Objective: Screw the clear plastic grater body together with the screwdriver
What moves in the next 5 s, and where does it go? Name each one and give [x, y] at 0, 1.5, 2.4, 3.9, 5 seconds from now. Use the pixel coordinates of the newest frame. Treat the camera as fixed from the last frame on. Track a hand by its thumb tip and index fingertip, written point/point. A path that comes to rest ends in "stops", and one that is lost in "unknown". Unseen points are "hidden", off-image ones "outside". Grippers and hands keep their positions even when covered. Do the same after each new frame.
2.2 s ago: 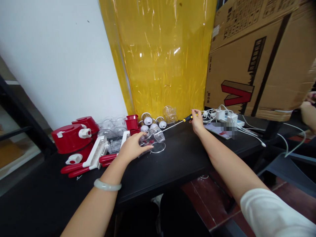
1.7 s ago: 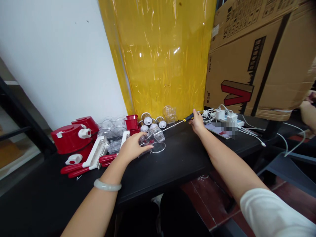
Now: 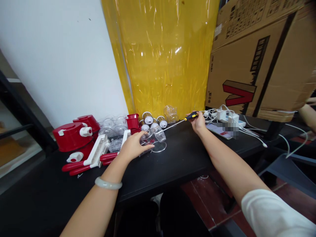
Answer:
right hand: [198, 109]/[194, 112] [192, 110]/[193, 109] [194, 109]/[193, 110] [195, 110]/[197, 113] [192, 111]/[193, 114]

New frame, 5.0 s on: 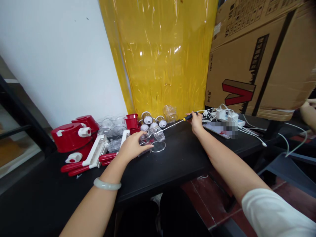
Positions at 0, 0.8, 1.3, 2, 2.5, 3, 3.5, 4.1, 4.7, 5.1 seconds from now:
right hand: [191, 110]/[192, 113] [195, 110]/[195, 112] [193, 111]/[193, 113] [196, 108]/[196, 114] [199, 110]/[196, 113] [196, 107]/[195, 114] [197, 107]/[195, 114] [193, 109]/[193, 113] [191, 108]/[194, 113] [194, 111]/[193, 111]

